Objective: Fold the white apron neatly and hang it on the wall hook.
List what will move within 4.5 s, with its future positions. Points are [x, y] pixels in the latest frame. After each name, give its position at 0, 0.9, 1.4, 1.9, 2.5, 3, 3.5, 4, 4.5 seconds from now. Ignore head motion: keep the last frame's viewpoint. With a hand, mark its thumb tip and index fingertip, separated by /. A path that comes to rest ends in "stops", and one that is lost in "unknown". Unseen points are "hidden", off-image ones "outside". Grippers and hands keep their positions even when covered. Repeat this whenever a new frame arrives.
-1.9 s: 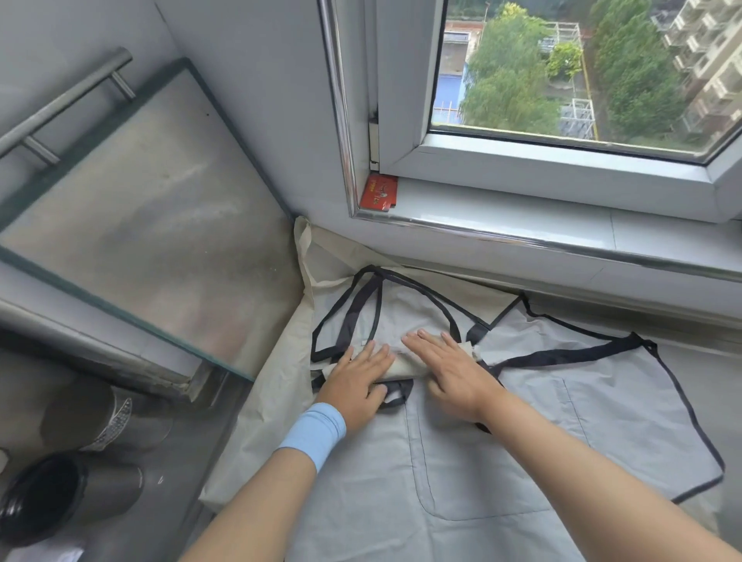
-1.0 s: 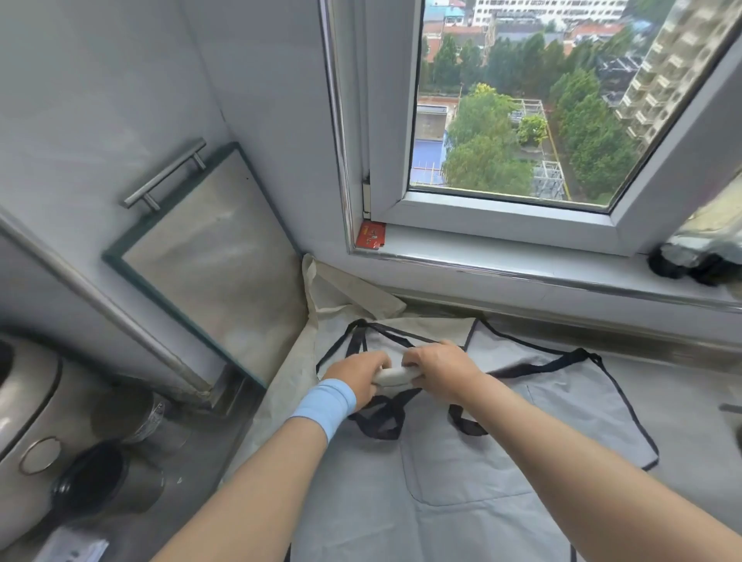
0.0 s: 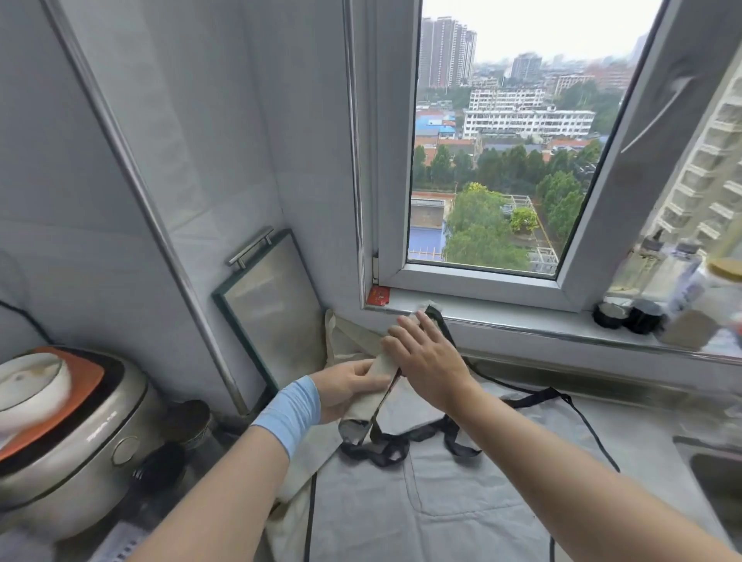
rolled off-white apron with black straps: [381, 377] [376, 346] [372, 325] [348, 312] [401, 396] [355, 362] [394, 411] [396, 445] [397, 458]
left hand: [394, 384]/[401, 380] [404, 367]/[401, 349] [400, 347]/[391, 335] [354, 291]/[358, 300] [407, 406]/[417, 410] [363, 372]/[355, 373] [384, 440]/[393, 415] [392, 460]/[395, 464] [386, 457]/[397, 444]
right hand: [407, 354]/[391, 340] [390, 343]/[370, 336] [360, 299]/[365, 305] [370, 342]/[369, 317] [412, 320]/[410, 324] [397, 346]/[402, 355] [408, 398]/[415, 407] [402, 441]/[401, 443] [404, 459]/[393, 456]

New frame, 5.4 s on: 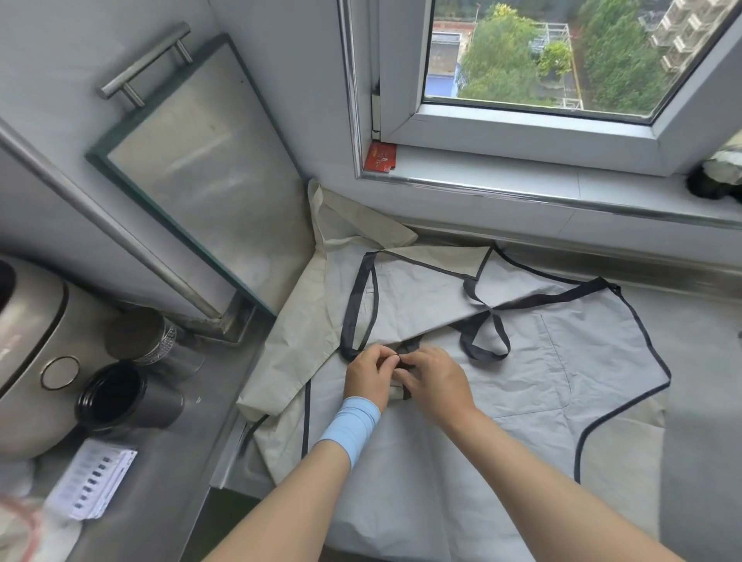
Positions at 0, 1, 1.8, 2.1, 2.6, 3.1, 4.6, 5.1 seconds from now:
rolled off-white apron with black straps: [399, 375] [386, 344] [294, 228] outside hidden hidden hidden hidden
left hand: [392, 359]/[395, 360] [377, 350]/[386, 309] [296, 108]/[310, 150] outside unknown
right hand: [395, 371]/[397, 360] [397, 297]/[397, 303] [290, 83]/[291, 109] outside unknown

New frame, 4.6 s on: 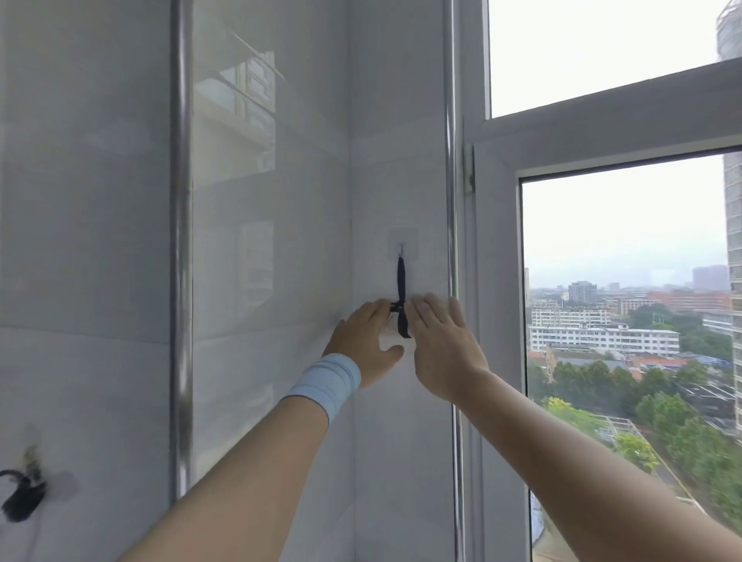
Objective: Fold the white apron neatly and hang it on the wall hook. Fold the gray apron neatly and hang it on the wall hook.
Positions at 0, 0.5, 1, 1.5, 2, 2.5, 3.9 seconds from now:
rolled off-white apron with black straps: [400, 317] [397, 333] hidden hidden hidden hidden hidden
left hand: [399, 343]/[386, 296] [452, 524]/[448, 490] outside unknown
right hand: [421, 345]/[412, 299] [467, 533]/[450, 473] outside unknown

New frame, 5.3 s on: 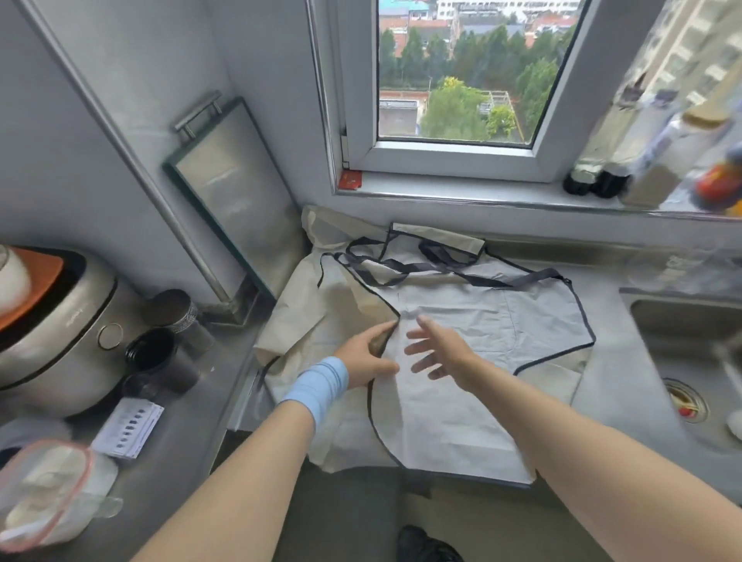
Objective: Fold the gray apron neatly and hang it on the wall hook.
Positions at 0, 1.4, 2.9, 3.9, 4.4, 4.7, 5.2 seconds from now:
gray-beige apron with black trim: [441, 353] [474, 342] [415, 347] [451, 344] [416, 343] [410, 344] [412, 329]
left hand: [401, 370]/[398, 322] [416, 328]/[414, 334] [402, 333]/[401, 308] [471, 320]/[470, 329] [389, 395]/[377, 402] [382, 315]/[387, 314] [407, 265]/[414, 269]
right hand: [413, 321]/[405, 342] [414, 294]/[407, 301] [449, 310]/[448, 291] [490, 306]/[477, 292] [430, 356]/[415, 332] [427, 322]/[419, 326] [418, 270]/[416, 272]

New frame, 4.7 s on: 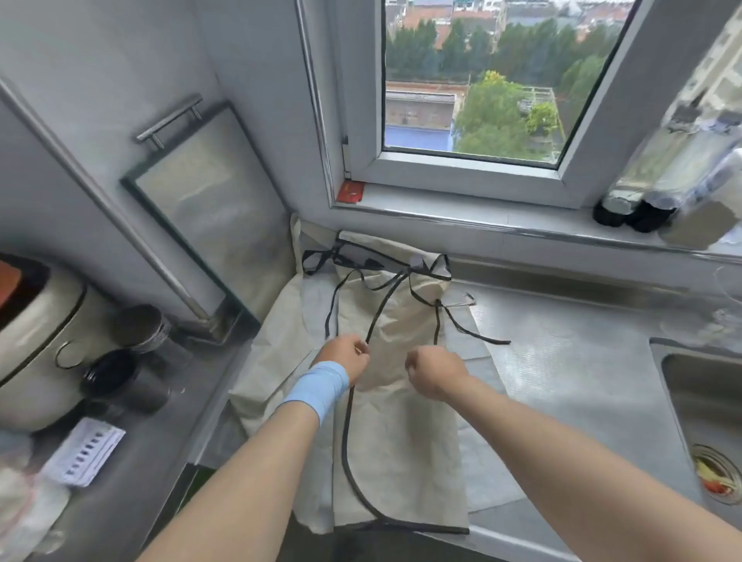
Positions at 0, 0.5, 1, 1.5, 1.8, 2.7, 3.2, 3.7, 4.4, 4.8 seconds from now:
gray-beige apron with black trim: [394, 388] [398, 369] [394, 370] [393, 355] [387, 357] [388, 356] [401, 348] [401, 338] [396, 358] [388, 370]
left hand: [363, 355]/[370, 353] [398, 299]/[406, 303] [373, 306]/[385, 309] [387, 289]/[388, 299] [338, 277]/[341, 277] [336, 266]/[348, 265] [438, 259]/[431, 270] [415, 226]/[421, 225] [373, 330]/[383, 311] [366, 353]/[368, 324]
right hand: [415, 365]/[408, 366] [412, 303]/[411, 304] [403, 327]/[402, 319] [380, 283]/[379, 282] [401, 275]/[397, 259] [388, 297]/[367, 280] [451, 293]/[427, 273] [432, 307]/[430, 308] [420, 318]/[413, 289] [394, 353]/[395, 326]

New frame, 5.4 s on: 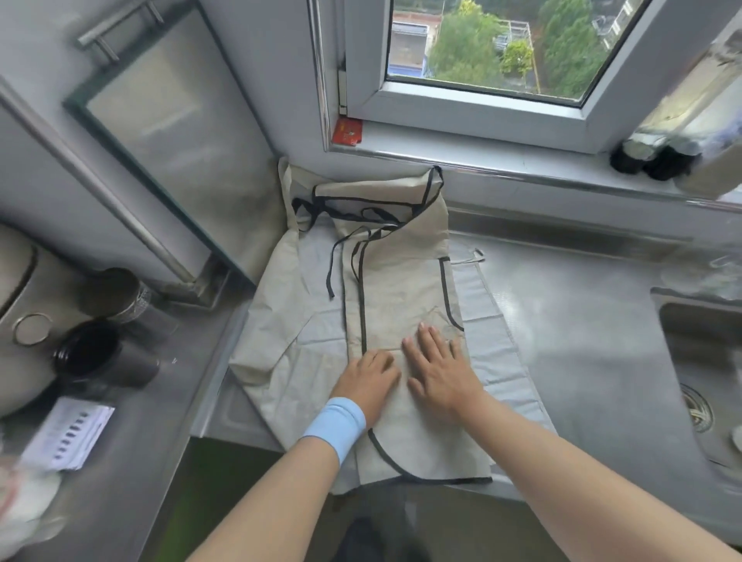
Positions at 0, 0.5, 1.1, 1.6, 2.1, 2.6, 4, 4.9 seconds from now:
gray-beige apron with black trim: [406, 336] [415, 349] [442, 393] [413, 342] [404, 344] [396, 335] [415, 343] [415, 332]
left hand: [382, 387]/[396, 368] [387, 465]/[398, 441] [407, 438]/[411, 434] [378, 322]/[384, 294] [380, 331]/[384, 313] [303, 277]/[317, 274] [381, 324]/[360, 319] [385, 252]/[380, 221]
right hand: [410, 378]/[410, 342] [430, 494]/[422, 418] [513, 450]/[502, 453] [442, 299]/[422, 289] [415, 321]/[410, 319] [328, 277]/[342, 277] [466, 314]/[469, 320] [416, 208]/[410, 204]

